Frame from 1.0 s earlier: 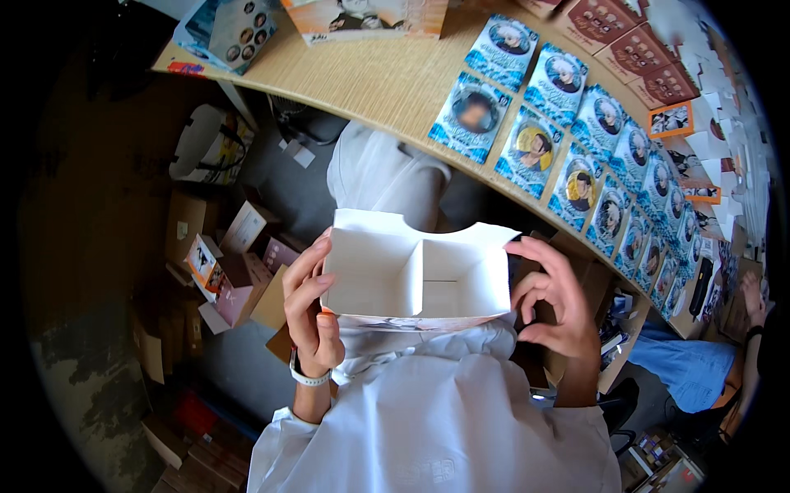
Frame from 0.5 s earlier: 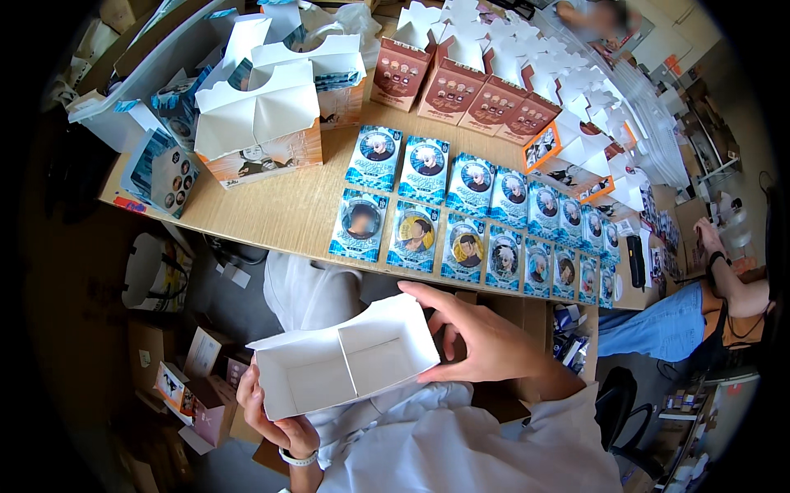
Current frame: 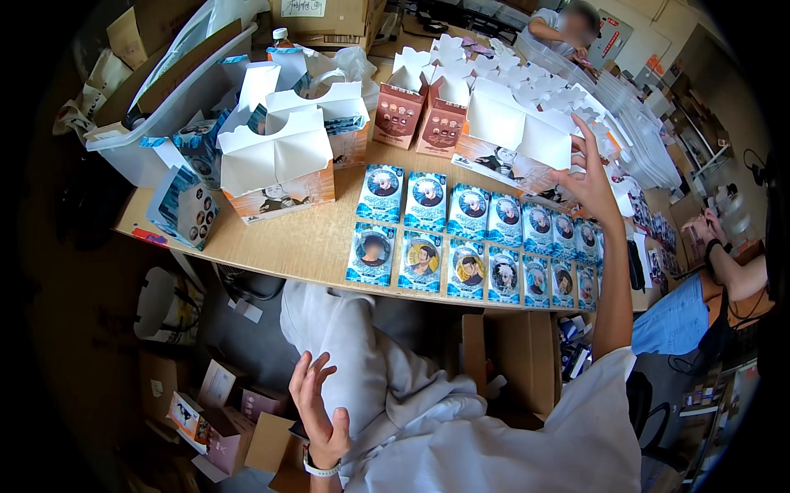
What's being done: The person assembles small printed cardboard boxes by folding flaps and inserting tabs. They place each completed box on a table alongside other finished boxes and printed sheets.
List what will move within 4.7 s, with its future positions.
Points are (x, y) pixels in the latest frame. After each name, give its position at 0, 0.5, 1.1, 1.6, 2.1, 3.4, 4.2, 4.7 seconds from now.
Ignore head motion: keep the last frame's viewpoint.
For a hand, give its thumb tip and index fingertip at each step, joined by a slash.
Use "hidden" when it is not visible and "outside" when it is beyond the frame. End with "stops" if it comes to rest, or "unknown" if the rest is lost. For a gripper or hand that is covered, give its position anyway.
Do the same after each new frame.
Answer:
white and orange printed box with divider: (512, 142) (498, 156) (506, 159) stops
white and orange printed box with divider: (278, 168) (278, 168) (278, 168) (278, 168) (437, 94) (415, 132) stops
left hand: (344, 413)/(308, 365) (346, 405)/(311, 365) (350, 401)/(324, 366) (339, 408)/(315, 377) (347, 401)/(328, 369) (351, 402)/(332, 370) (353, 399)/(334, 368) (353, 386)/(338, 357)
right hand: (547, 176)/(572, 116) (513, 178)/(505, 155) (415, 180)/(403, 161) (323, 176)/(323, 172) (486, 121)/(488, 117) (453, 147)/(453, 141) (409, 226)/(405, 212) (402, 290)/(399, 280)

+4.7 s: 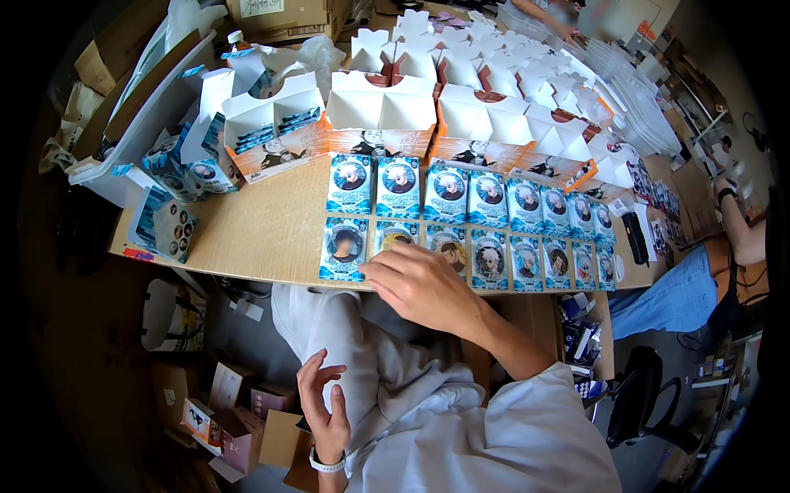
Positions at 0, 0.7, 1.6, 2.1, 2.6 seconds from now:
left hand: (337, 384)/(320, 357) (351, 381)/(343, 358) (351, 346)/(332, 322) (346, 345)/(323, 322) (345, 348)/(324, 324)
right hand: (374, 285)/(371, 276) (368, 342)/(354, 323) (357, 357)/(336, 335) (350, 355)/(329, 335) (365, 330)/(345, 308)

